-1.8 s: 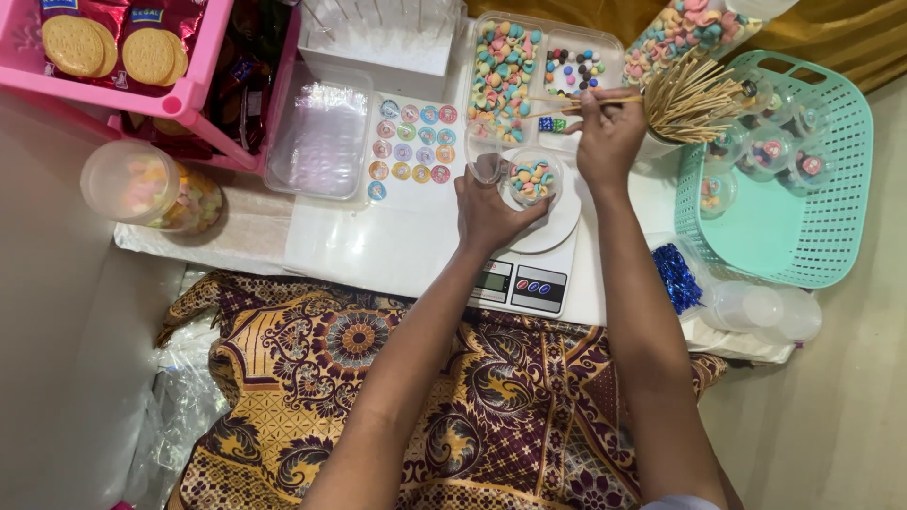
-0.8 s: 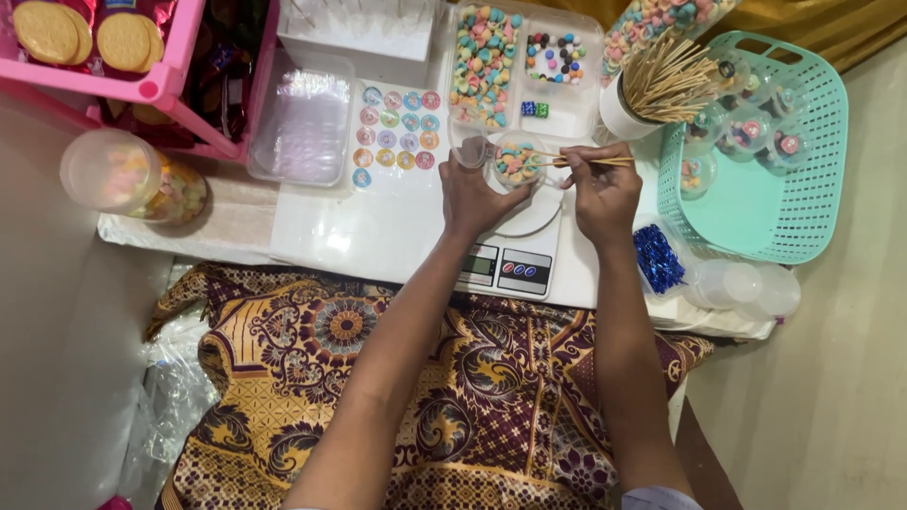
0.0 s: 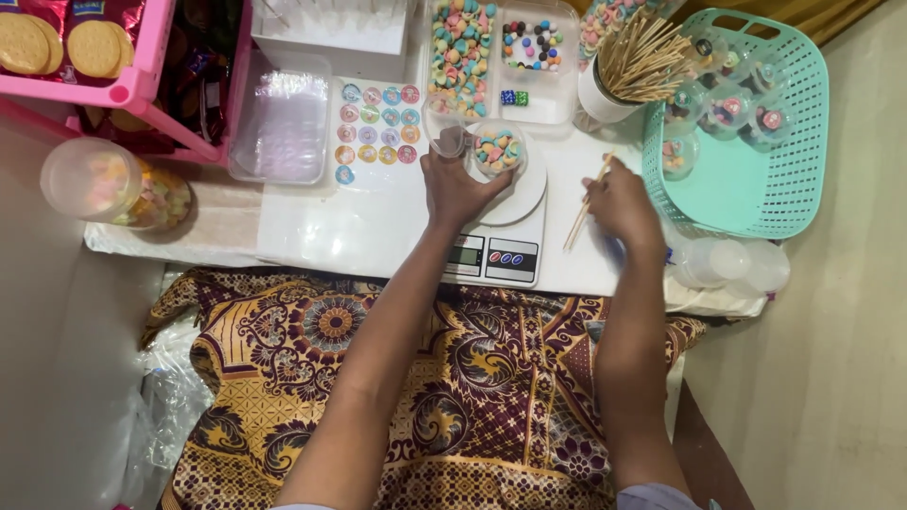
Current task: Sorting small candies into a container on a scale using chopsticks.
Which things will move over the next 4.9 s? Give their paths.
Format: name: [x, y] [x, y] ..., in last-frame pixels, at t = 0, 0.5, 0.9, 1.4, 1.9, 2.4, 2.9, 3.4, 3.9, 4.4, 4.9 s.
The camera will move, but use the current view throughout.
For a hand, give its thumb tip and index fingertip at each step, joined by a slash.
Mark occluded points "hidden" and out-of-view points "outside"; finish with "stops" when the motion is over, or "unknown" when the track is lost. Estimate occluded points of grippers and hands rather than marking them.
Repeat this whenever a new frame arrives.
pair of wooden chopsticks: [587, 204] [563, 198] [559, 207] [561, 197] stops
left hand: [512, 172]/[470, 142] [511, 175]/[463, 126] [514, 170]/[485, 114] [517, 178]/[497, 129] [514, 170]/[497, 127] [506, 159]/[496, 133] [479, 147]/[487, 166] [486, 149]/[484, 168] stops
right hand: [589, 184]/[607, 163] [561, 183]/[579, 162] [571, 156]/[571, 152] [525, 153]/[526, 131] [524, 156]/[518, 150] [528, 155]/[521, 147] [521, 155]/[502, 139] [502, 150]/[506, 147] [506, 146]/[512, 165] [518, 139]/[503, 174] [513, 143]/[504, 176]

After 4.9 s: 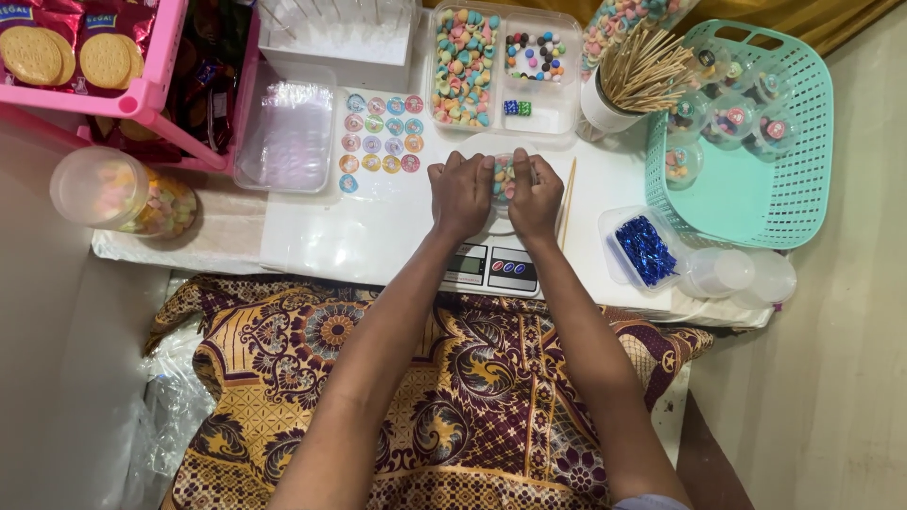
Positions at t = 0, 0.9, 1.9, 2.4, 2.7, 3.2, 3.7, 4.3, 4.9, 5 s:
small clear lidded cup of candies: [503, 177] [503, 171] [505, 159] [506, 177] [517, 159] [506, 152] [519, 159] stops
left hand: [491, 156]/[489, 182] [479, 148]/[486, 182] [478, 157]/[483, 144] [494, 156]/[496, 159] [497, 163]/[485, 128] [515, 177]/[481, 125] [522, 181]/[500, 130] [364, 195]/[353, 168] [360, 189]/[356, 197] [359, 189]/[356, 196]
right hand: [518, 151]/[509, 183] [516, 165]/[511, 151] [502, 171]/[523, 136] [516, 166]/[515, 148] [533, 166]/[549, 137] [514, 170]/[545, 133] [522, 162]/[535, 138] [524, 161]/[529, 148] stops

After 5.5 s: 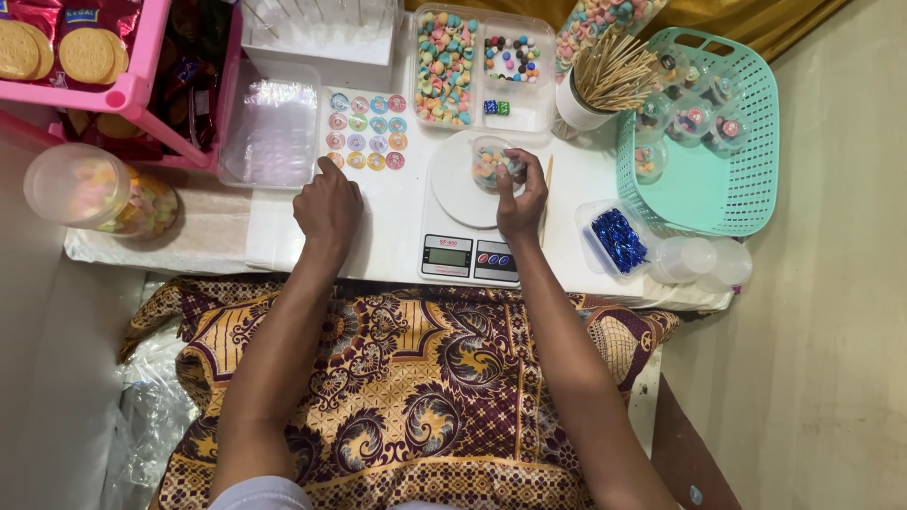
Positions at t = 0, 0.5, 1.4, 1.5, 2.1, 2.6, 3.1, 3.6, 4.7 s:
round blue sticker: hidden [332, 173] hidden hidden [495, 165] [494, 167] [499, 163] [499, 159] hidden
left hand: [342, 187]/[331, 180] [336, 192]/[336, 178] [371, 199]/[365, 191] [410, 190]/[408, 187] [480, 167]/[484, 158] [491, 186]/[481, 143] [487, 163]/[476, 142] [487, 165]/[490, 155] [479, 160]/[488, 156]
right hand: [500, 164]/[504, 154] [499, 165]/[505, 154] [497, 165]/[505, 154] [493, 166]/[503, 153] [495, 166]/[493, 165] [504, 166]/[504, 170] [506, 166]/[510, 176] [505, 164]/[509, 175] [492, 150]/[500, 134]

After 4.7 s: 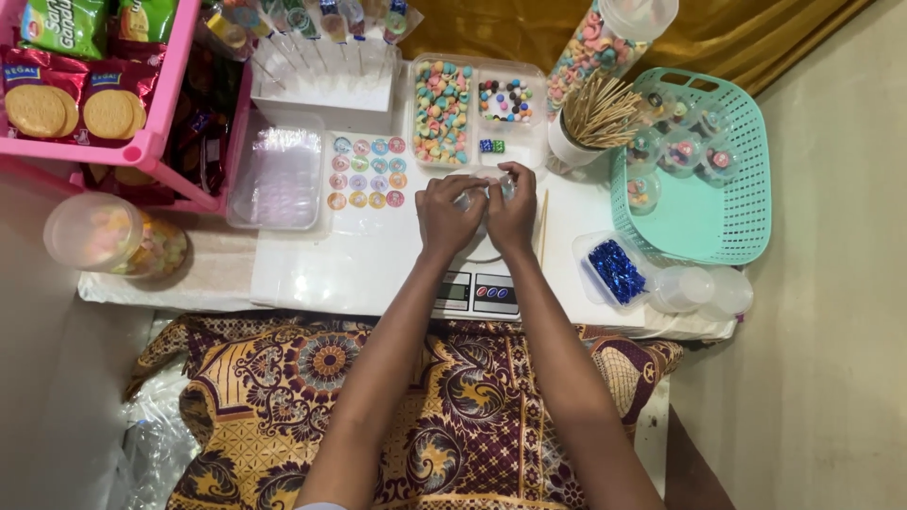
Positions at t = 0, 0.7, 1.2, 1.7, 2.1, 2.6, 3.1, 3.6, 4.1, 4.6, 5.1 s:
left hand: [479, 191]/[487, 186] [478, 190]/[481, 177] [479, 184]/[480, 175] [473, 184]/[479, 175] [473, 184]/[478, 174] [477, 185]/[475, 173] [474, 183]/[473, 170] [475, 190]/[479, 171] [471, 186]/[457, 156] [479, 183]/[468, 171] [483, 191]/[468, 170]
right hand: [492, 181]/[498, 166] [496, 184]/[500, 170] [482, 194]/[494, 169] [480, 185]/[493, 182] [484, 180]/[494, 184] [485, 186]/[492, 183] [485, 185]/[491, 179] [484, 184]/[495, 182] [485, 188]/[496, 183] [495, 186]/[510, 177] [495, 188]/[511, 172]

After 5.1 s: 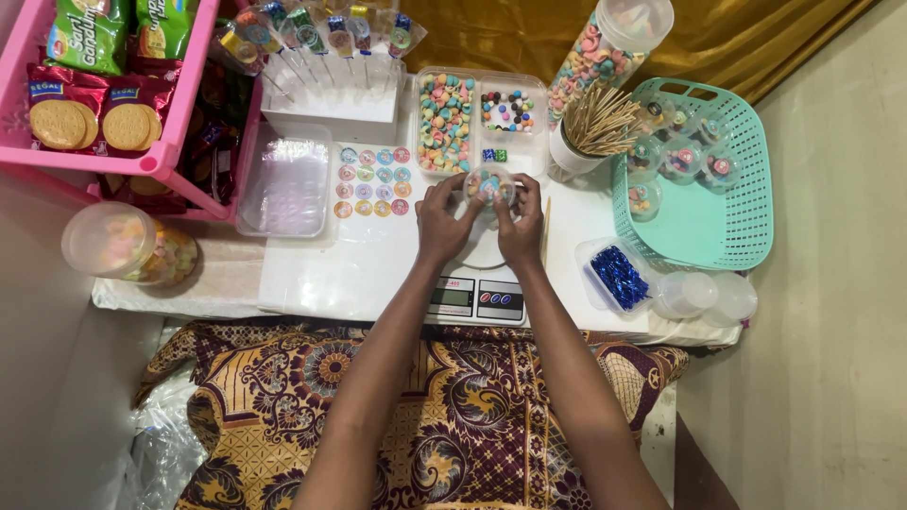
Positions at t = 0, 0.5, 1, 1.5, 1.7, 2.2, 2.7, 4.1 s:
left hand: [484, 197]/[469, 178] [484, 225]/[476, 169] [497, 214]/[479, 179] [488, 215]/[465, 173] [494, 213]/[469, 170] [491, 208]/[465, 165] [491, 210]/[465, 162] [470, 188]/[462, 172]
right hand: [496, 194]/[511, 178] [513, 189]/[519, 175] [508, 190]/[503, 176] [523, 190]/[498, 194] [510, 193]/[495, 194] [508, 193]/[502, 183] [509, 194]/[498, 188] [500, 195]/[509, 165]

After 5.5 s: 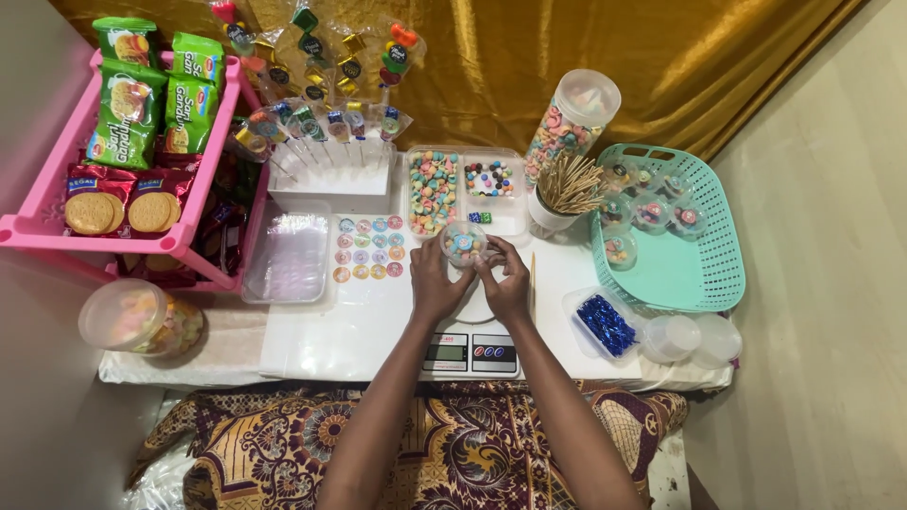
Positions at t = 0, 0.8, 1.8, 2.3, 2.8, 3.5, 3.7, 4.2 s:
small clear lidded cup of candies: [463, 244] [464, 247] [464, 246] [474, 249] [610, 212] [654, 242] [655, 242] [646, 246]
round blue sticker: [463, 242] [464, 245] [463, 245] [474, 245] [611, 207] [654, 240] stops
left hand: [476, 267]/[447, 229] [470, 268]/[448, 232] [476, 268]/[445, 240] [476, 271]/[451, 231] [482, 274]/[461, 238] [479, 270]/[464, 243] stops
right hand: [476, 258]/[486, 236] [470, 264]/[492, 231] [469, 262]/[494, 227] [461, 264]/[480, 239] [600, 217]/[624, 201] [649, 250]/[665, 235] [643, 248]/[660, 234] [622, 259]/[657, 234]

